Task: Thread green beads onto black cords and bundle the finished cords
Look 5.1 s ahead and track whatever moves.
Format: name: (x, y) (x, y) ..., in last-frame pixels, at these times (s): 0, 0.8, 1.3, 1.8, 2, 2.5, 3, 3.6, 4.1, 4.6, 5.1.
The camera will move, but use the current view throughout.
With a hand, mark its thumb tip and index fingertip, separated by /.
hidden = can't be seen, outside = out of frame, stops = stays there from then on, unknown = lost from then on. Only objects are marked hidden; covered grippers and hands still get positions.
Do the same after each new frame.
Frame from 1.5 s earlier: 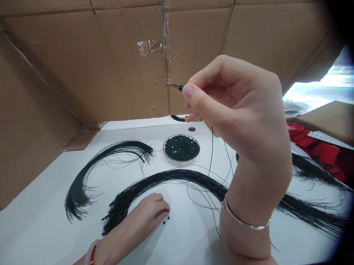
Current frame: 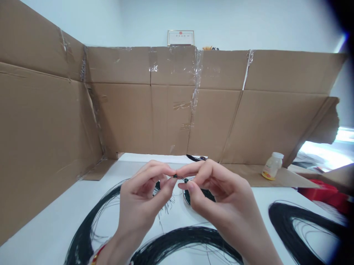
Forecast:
left hand: (174, 178)/(176, 177) (171, 182)/(178, 180) (172, 180)/(177, 177) (177, 178)/(175, 176) (178, 177)/(175, 176) (180, 178)/(179, 178) (180, 185)/(179, 186) (176, 171)/(174, 167) (175, 169)/(175, 169) (175, 169)/(174, 169) (177, 174)/(175, 171)
right hand: (184, 187)/(195, 199) (181, 190)/(194, 200) (184, 186)/(196, 196) (185, 183)/(195, 190) (183, 185)/(193, 192) (183, 187)/(192, 195) (183, 186)/(190, 195) (188, 177)/(198, 190) (186, 179)/(200, 194) (183, 182)/(195, 197) (184, 185)/(196, 196)

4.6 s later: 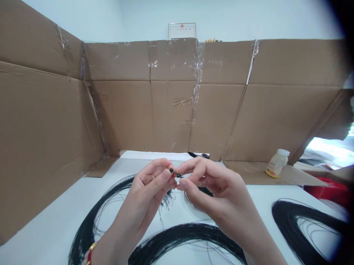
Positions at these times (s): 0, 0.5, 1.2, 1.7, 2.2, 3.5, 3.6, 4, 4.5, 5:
black cord with green beads: (179, 175) (179, 177) (183, 179) (185, 176) (185, 176) (183, 183) (184, 182) (187, 180) (192, 181) (213, 183)
green bead: (171, 170) (174, 173) (177, 177) (180, 176) hidden hidden hidden hidden hidden hidden
left hand: (172, 167)/(172, 167) (175, 172)/(173, 169) (177, 177)/(179, 175) (178, 174)/(179, 181) (175, 179)/(178, 184) (180, 181)/(179, 191) (179, 181)/(178, 191) (183, 181)/(183, 188) (182, 178)/(181, 189) (193, 230)/(190, 220)
right hand: (180, 181)/(192, 196) (181, 183)/(193, 195) (183, 180)/(188, 182) (183, 180)/(183, 179) (183, 180)/(187, 185) (184, 186)/(189, 192) (185, 185)/(190, 190) (186, 183)/(193, 190) (200, 163)/(185, 176) (215, 184)/(219, 194)

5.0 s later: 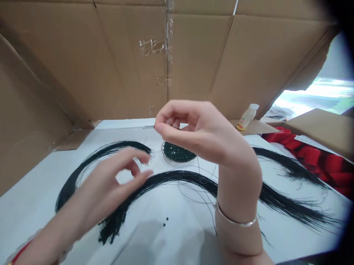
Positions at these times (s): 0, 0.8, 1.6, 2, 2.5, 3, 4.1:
black cord with green beads: (155, 127) (165, 115) (131, 128) (127, 130) (128, 129) (131, 132) (130, 133)
green bead: (167, 219) hidden (119, 124) (119, 126) (124, 127) (128, 130) hidden
green bead: (164, 225) hidden (116, 140) (112, 141) hidden hidden hidden
left hand: (152, 174)/(151, 168) (161, 198)/(163, 207) (124, 120)/(127, 140) (123, 121)/(126, 141) (125, 122)/(131, 138) (128, 129)/(135, 139) (129, 133)/(131, 142)
right hand: (158, 128)/(162, 137) (165, 118)/(171, 126) (132, 128)/(136, 133) (132, 133)/(129, 135) (132, 132)/(132, 137) (135, 137)/(134, 141) (135, 140)/(138, 139)

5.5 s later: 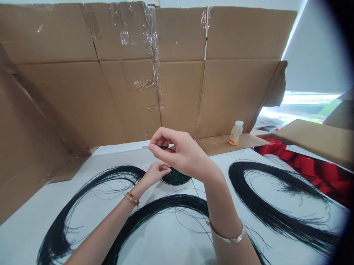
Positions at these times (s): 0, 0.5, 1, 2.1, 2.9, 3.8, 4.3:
black cord with green beads: (150, 146) (129, 154) (113, 162) (103, 165) (107, 164) (118, 163) (122, 163)
green bead: hidden (124, 156) (114, 160) (105, 161) (106, 163) hidden hidden
right hand: (151, 149)/(155, 154) (130, 154)/(133, 159) (116, 165)/(116, 170) (109, 168)/(105, 175) (111, 165)/(109, 171) (117, 168)/(128, 170) (126, 164)/(138, 167)

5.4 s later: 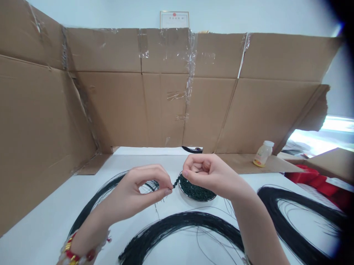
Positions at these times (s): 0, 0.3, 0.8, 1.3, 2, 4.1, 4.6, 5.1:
black cord with green beads: (177, 182) (175, 181) (178, 183) (178, 186) (177, 197) (165, 165) (212, 215) hidden
left hand: (171, 187)/(171, 196) (175, 184)/(173, 191) (178, 187)/(176, 192) (180, 195)/(178, 188) (179, 215)/(177, 214) (113, 171)/(109, 171) (140, 243)/(141, 237) (84, 257)/(93, 244)
right hand: (182, 178)/(189, 180) (180, 182)/(186, 186) (183, 182)/(188, 184) (183, 178)/(189, 182) (181, 193)/(190, 193) unknown

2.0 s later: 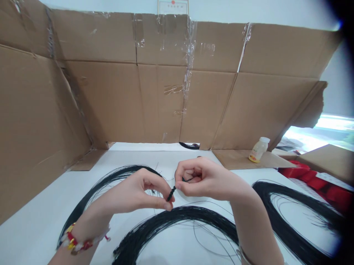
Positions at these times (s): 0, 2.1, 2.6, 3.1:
black cord with green beads: (171, 194) (160, 161) (207, 210) hidden
left hand: (174, 212)/(172, 210) (104, 167)/(100, 167) (135, 238)/(136, 232) (76, 254)/(86, 241)

